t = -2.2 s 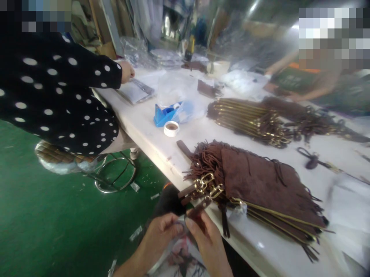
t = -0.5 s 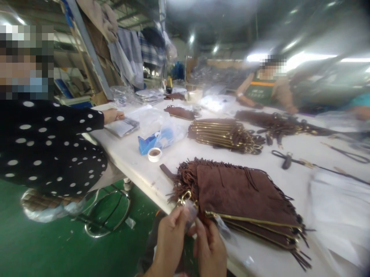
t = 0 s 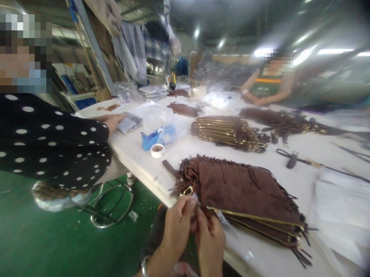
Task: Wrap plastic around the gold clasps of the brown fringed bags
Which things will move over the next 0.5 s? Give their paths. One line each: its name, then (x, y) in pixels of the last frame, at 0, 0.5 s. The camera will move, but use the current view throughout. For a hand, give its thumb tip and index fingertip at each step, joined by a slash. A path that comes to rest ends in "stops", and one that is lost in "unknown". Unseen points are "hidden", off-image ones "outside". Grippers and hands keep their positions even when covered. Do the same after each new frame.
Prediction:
long clear plastic strip: (193, 208) (188, 223)
left hand: (192, 202)/(195, 203) (193, 211)/(190, 215)

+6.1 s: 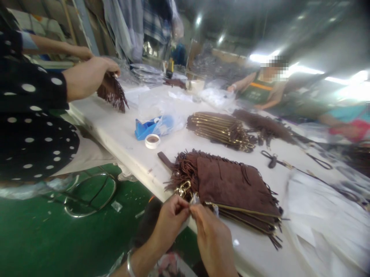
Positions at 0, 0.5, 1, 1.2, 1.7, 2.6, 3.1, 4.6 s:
brown fringed bag with gold clasp: (229, 183) (228, 182) (228, 183) (228, 183) (231, 184) (236, 185) (239, 187) (239, 188)
long clear plastic strip: (192, 206) (192, 205) (185, 222) (184, 223) (184, 225) (189, 214) (187, 215) (186, 229)
left hand: (191, 209)/(189, 209) (192, 208)/(190, 210) (191, 208)/(187, 211) (192, 210)/(187, 212) (194, 212)/(190, 213) (186, 212)/(190, 211) (186, 208)/(186, 212) (201, 218)/(196, 219)
right hand: (197, 215)/(189, 214) (199, 216)/(192, 211) (201, 217)/(196, 212) (201, 217)/(197, 214) (198, 214)/(197, 218) (192, 211)/(187, 211) (192, 211)/(188, 209) unknown

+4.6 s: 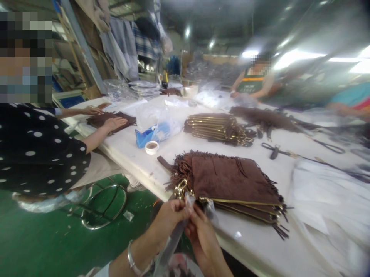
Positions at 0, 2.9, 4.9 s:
brown fringed bag with gold clasp: (228, 178) (229, 182) (213, 181)
left hand: (194, 210)/(192, 212) (187, 195)/(187, 187) unknown

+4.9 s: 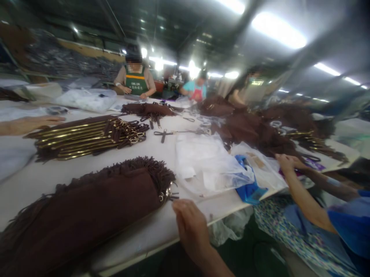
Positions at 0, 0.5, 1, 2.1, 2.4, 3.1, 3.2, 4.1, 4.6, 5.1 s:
brown fringed bag with gold clasp: (90, 212) (90, 212) (90, 212) (90, 212) (90, 212) (90, 212) (90, 212) (90, 212) (89, 216) (73, 223)
small clear plastic sleeve: hidden hidden hidden (208, 184) (210, 188) (197, 199) (192, 204) outside outside outside
right hand: (179, 212)/(171, 207) (206, 182)/(201, 176) (226, 189)/(220, 183) (214, 188)/(213, 183) (215, 188)/(212, 190) (203, 208)/(205, 217) (195, 209)/(199, 218) outside outside outside

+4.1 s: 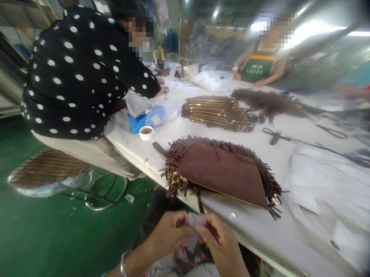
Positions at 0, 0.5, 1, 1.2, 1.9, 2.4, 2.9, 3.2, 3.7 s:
brown fringed bag with gold clasp: (223, 171) (219, 169) (216, 167) (216, 167) (217, 166) stops
small clear plastic sleeve: (195, 221) (168, 212) (167, 210) (168, 210) (166, 213) stops
left hand: (195, 232)/(193, 230) (164, 212)/(162, 218) (162, 210)/(162, 214) (164, 210)/(164, 214) (163, 214)/(160, 219) (163, 214)/(160, 218) (164, 216)/(161, 222) (165, 217)/(162, 222) (168, 219)/(167, 220)
right hand: (200, 226)/(198, 226) (181, 191)/(186, 188) (179, 186)/(180, 193) (179, 188)/(178, 194) (179, 194)/(177, 191) (174, 195)/(174, 195) stops

